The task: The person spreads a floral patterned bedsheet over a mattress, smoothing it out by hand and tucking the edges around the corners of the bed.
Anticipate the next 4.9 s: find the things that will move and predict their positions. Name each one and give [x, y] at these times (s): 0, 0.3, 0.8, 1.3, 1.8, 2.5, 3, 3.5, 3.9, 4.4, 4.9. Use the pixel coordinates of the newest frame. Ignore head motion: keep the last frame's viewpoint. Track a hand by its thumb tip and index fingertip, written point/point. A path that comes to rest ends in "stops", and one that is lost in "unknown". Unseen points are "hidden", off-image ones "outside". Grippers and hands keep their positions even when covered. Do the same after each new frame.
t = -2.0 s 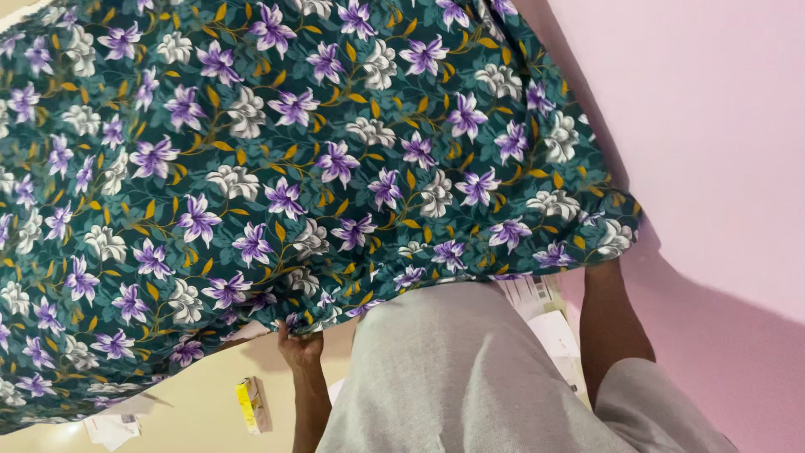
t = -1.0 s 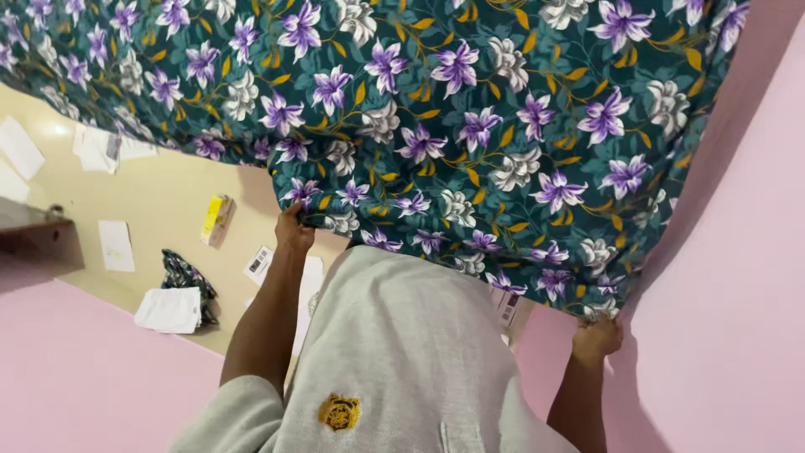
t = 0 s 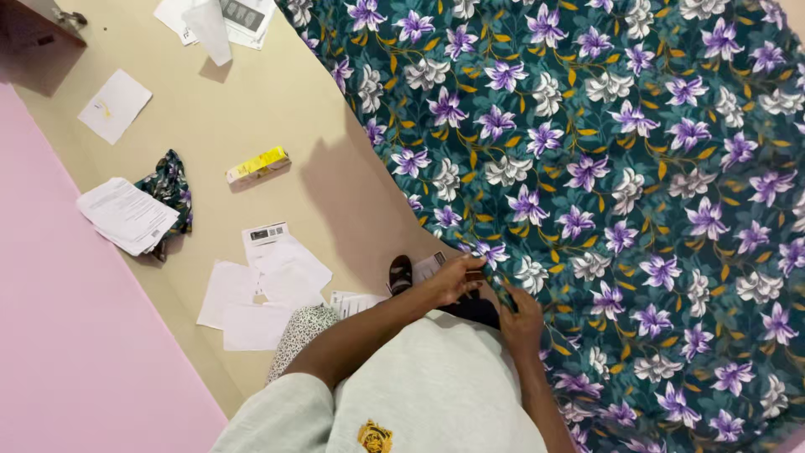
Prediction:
green floral bedsheet: [591, 182] [581, 131] [569, 87] [523, 69] [481, 79] [474, 38] [477, 51] outside outside outside outside
left hand: [481, 258]/[481, 263] [451, 198]/[460, 200] [429, 153]/[437, 158] [332, 75]/[343, 75] [325, 85]/[331, 101] [373, 87]/[378, 125] [309, 20]/[323, 23] outside outside outside outside
right hand: [503, 302]/[504, 284] [508, 312]/[510, 299] [449, 205]/[458, 186] [462, 222]/[464, 209] [438, 209]/[462, 216] [436, 147]/[424, 120] [438, 137]/[428, 104] [393, 73]/[388, 81] [327, 5]/[335, 18] [322, 1]/[328, 4] outside/[311, 12]

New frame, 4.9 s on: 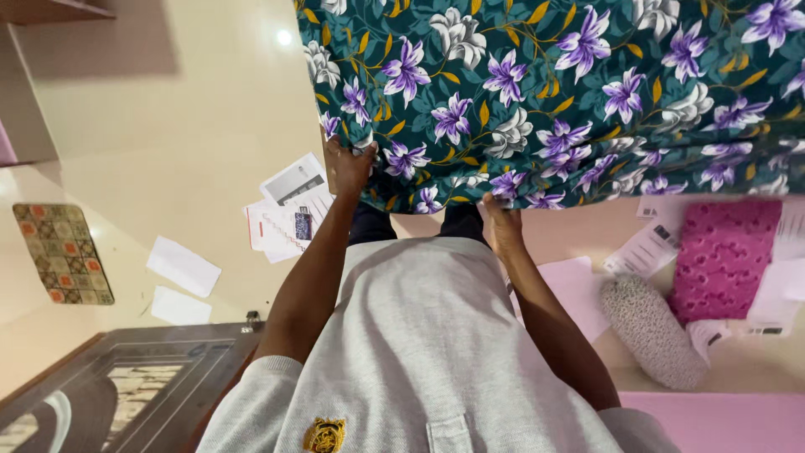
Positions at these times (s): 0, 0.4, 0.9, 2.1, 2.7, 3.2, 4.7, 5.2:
green floral bedsheet: [553, 94] [487, 128] [469, 136] [390, 111] [387, 119] [394, 68] [406, 49] [373, 16]
left hand: [376, 144]/[338, 136] [355, 136]/[345, 134] [337, 115]/[346, 126] [349, 59]/[365, 79] outside outside outside outside
right hand: [486, 194]/[496, 184] [449, 214]/[458, 205] [423, 217]/[432, 200] [374, 258]/[380, 238] [344, 233]/[353, 223] [347, 254]/[349, 250] [352, 239]/[352, 229] [334, 248]/[333, 243]

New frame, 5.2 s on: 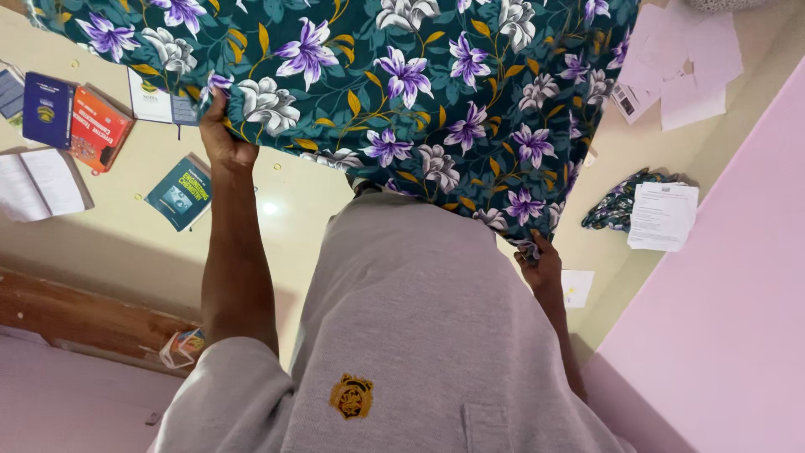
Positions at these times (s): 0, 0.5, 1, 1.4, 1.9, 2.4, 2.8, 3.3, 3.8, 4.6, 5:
green floral bedsheet: [390, 88] [363, 70] [395, 48] [363, 39] [316, 18] [335, 17] [326, 33] [251, 5] outside outside outside
left hand: [216, 87]/[231, 82] [177, 87]/[198, 79] [236, 103]/[251, 93] [248, 107]/[267, 98] [222, 101]/[233, 95] [176, 91]/[194, 102] [119, 37]/[69, 19] outside/[123, 8] outside outside outside
right hand: [538, 231]/[532, 231] [518, 240]/[515, 237] [454, 185]/[435, 195] [288, 214]/[292, 187] [231, 112]/[249, 88] [209, 105]/[217, 99] [242, 84]/[238, 81] [157, 60]/[148, 48] [92, 31]/[82, 10] [108, 75]/[101, 60] [140, 82]/[147, 82]

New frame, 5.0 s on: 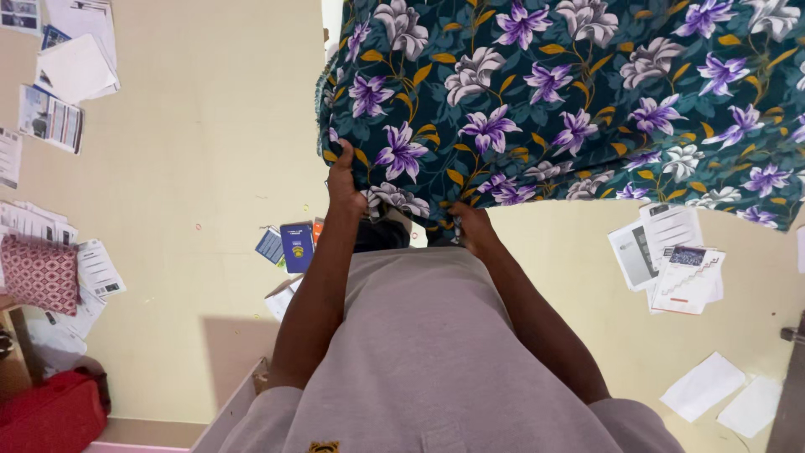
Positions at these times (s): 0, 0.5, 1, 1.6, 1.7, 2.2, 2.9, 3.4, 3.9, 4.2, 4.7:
green floral bedsheet: [560, 94] [533, 91] [451, 81] [468, 68] [457, 69] outside outside outside outside outside outside
left hand: [343, 140]/[356, 133] [340, 153]/[352, 149] [337, 184]/[347, 174] [329, 156]/[342, 166] [334, 143]/[330, 168] outside outside outside outside outside outside
right hand: [450, 207]/[451, 205] [432, 206]/[423, 195] [357, 188]/[349, 170] [360, 183]/[367, 173] [350, 185]/[354, 176] [331, 203]/[339, 197] [322, 125]/[339, 115] outside outside outside outside

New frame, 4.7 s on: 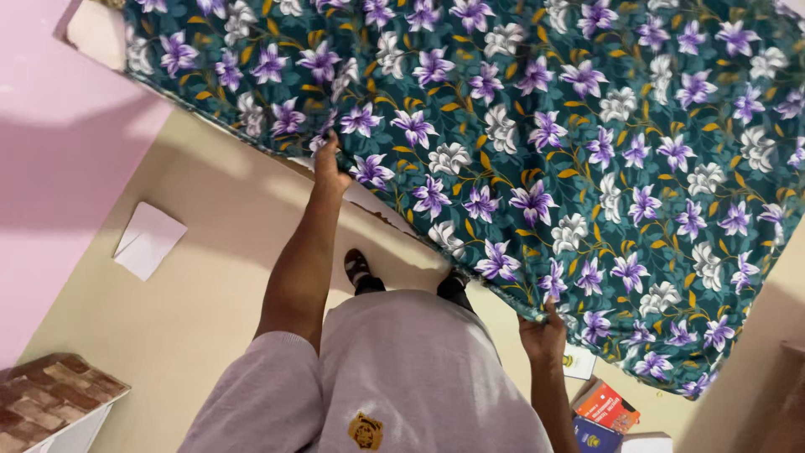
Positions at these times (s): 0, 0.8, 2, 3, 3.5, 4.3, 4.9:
green floral bedsheet: [528, 145] [443, 54] [361, 8] outside outside outside outside
left hand: [329, 130]/[348, 126] [313, 193]/[311, 197] outside outside outside outside outside
right hand: [552, 297]/[539, 287] [486, 226]/[464, 231] [241, 116]/[268, 115] outside outside outside outside

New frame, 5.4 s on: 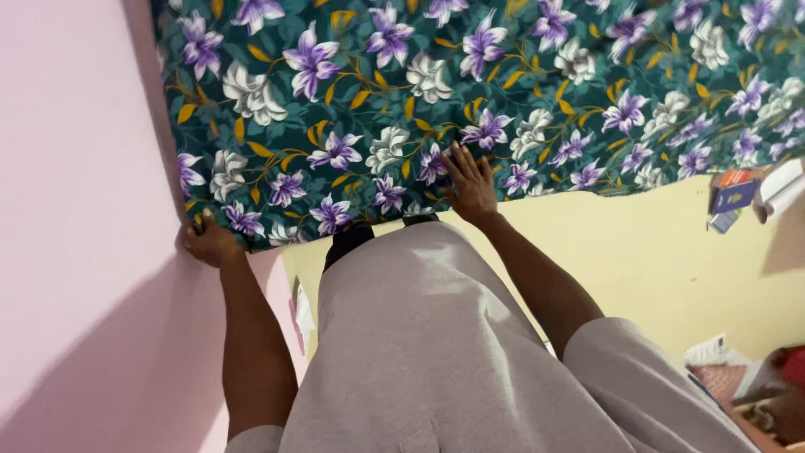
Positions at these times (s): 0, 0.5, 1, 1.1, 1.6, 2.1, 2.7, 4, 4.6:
green floral bedsheet: [453, 101] [444, 94] [438, 56] [440, 29] [498, 25] [559, 20] [646, 21] outside outside
left hand: [206, 211]/[200, 222] [377, 166]/[334, 142] [392, 194]/[355, 152] [392, 189]/[347, 148] [448, 170]/[409, 154] [563, 181]/[548, 157] [610, 177]/[584, 159] [770, 136]/[747, 120] [799, 125]/[773, 123]
right hand: [441, 190]/[444, 154] [498, 170]/[532, 139] [495, 187]/[529, 142] [503, 194]/[524, 157] [593, 190]/[613, 178] [648, 156]/[633, 155] [694, 172]/[695, 152] outside outside

